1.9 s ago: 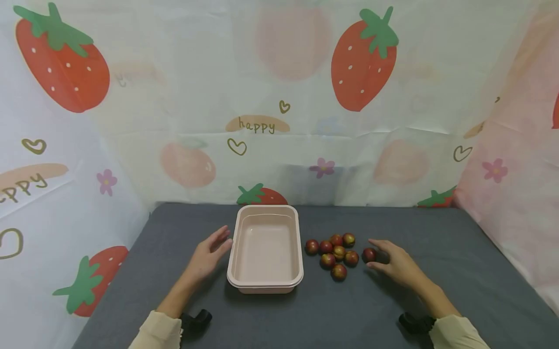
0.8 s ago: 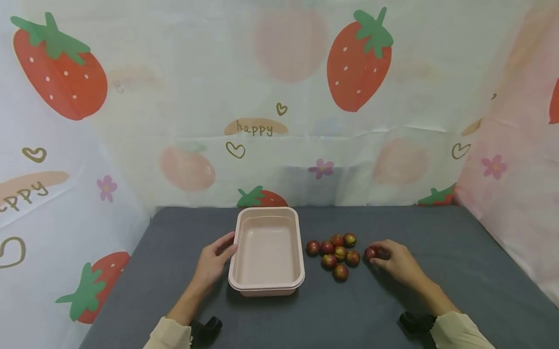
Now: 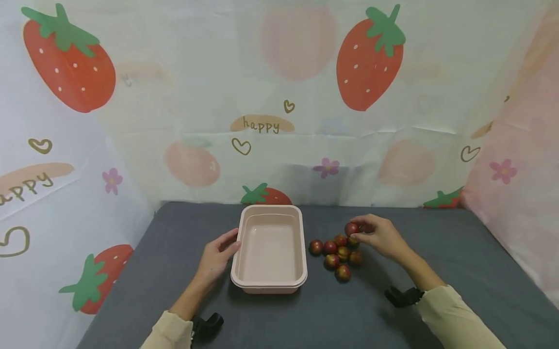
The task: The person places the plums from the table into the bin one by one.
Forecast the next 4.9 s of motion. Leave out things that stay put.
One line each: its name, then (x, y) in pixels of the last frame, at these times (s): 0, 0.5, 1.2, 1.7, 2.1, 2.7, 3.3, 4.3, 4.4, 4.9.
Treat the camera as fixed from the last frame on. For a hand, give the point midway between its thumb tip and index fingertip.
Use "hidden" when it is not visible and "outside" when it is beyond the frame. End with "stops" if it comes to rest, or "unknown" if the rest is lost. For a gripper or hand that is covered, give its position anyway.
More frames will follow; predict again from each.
dark red plum: (352, 230) (330, 215) (294, 212) (275, 211) (263, 210) (256, 219) (257, 228) (257, 235) stops
right hand: (343, 226) (320, 212) (288, 210) (271, 210) (259, 209) (254, 220) (254, 229) (254, 216) (258, 215) (285, 213)

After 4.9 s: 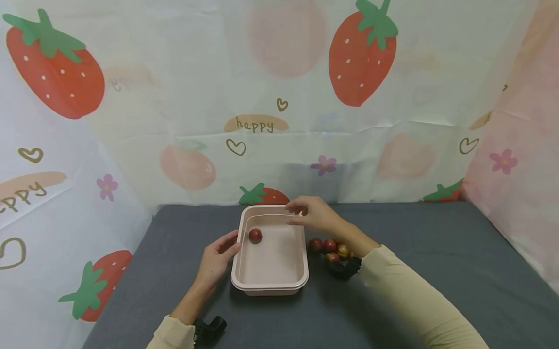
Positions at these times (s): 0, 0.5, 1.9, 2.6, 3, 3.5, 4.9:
red and yellow plum: (353, 238) (353, 238) (353, 238) (352, 237) (353, 237) (356, 230) (347, 217)
right hand: (282, 213) (318, 216) (343, 230) (342, 231) (342, 231) (345, 223) (337, 211)

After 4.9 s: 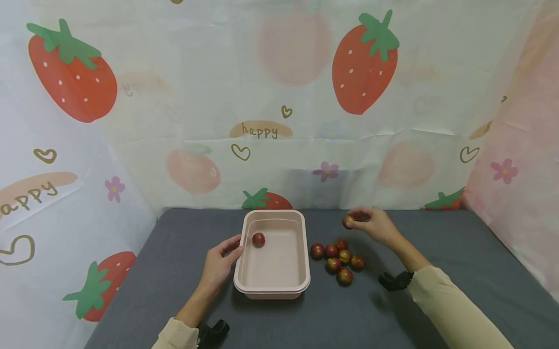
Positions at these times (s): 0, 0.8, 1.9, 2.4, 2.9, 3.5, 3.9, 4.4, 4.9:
red and yellow plum: (348, 222) (324, 210) (286, 206) (272, 213) (267, 220) (269, 229) (271, 233) stops
right hand: (339, 216) (316, 206) (280, 203) (267, 210) (261, 215) (264, 226) (267, 230) (270, 218) (303, 213)

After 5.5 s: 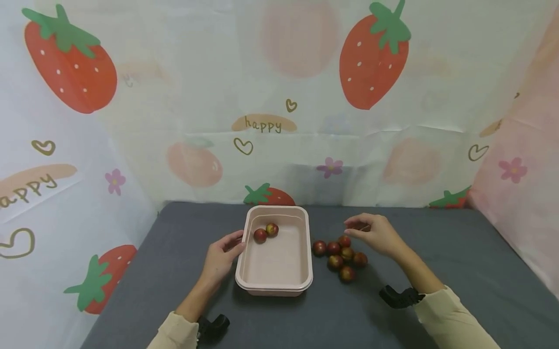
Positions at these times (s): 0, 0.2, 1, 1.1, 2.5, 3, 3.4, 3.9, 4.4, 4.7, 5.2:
orange-red plum: (360, 260) (360, 260) (360, 259) (360, 259) (359, 258) (361, 259) (363, 257) (359, 251) (352, 240) (346, 232) (333, 222)
right hand: (337, 225) (343, 231) (348, 249) (347, 251) (347, 252) (349, 252) (351, 250) (348, 244) (343, 233) (338, 227) (324, 216)

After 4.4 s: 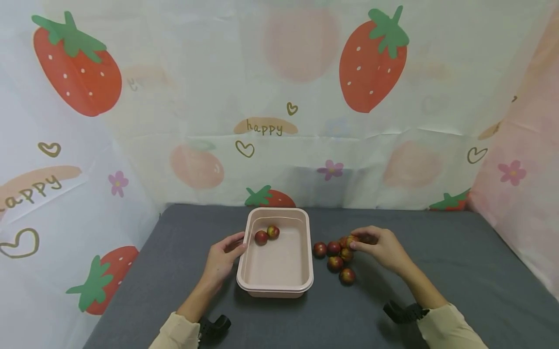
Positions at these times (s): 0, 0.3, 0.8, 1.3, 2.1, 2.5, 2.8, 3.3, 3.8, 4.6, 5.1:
orange-red plum: (353, 241) (347, 234) (333, 224) (320, 211) (291, 207) (281, 217) (280, 223) (284, 230) (289, 237) (298, 236) (298, 236)
right hand: (343, 235) (338, 229) (324, 218) (311, 207) (284, 205) (275, 214) (272, 217) (279, 226) (281, 225) (281, 219) (308, 228)

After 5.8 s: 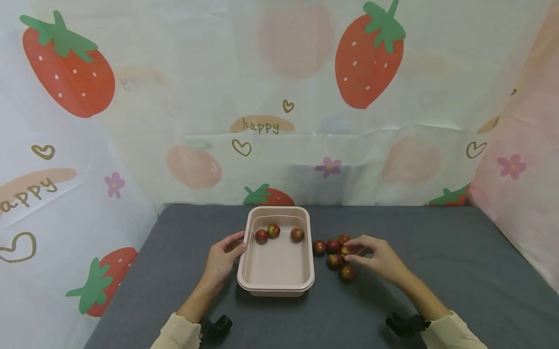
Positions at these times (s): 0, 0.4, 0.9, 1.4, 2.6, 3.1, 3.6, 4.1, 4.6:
orange-red plum: (347, 273) (347, 273) (346, 274) (344, 274) (344, 271) (344, 253) (332, 237) (310, 233) (295, 234)
right hand: (337, 247) (339, 256) (337, 263) (335, 265) (335, 262) (336, 245) (322, 231) (302, 227) (288, 229)

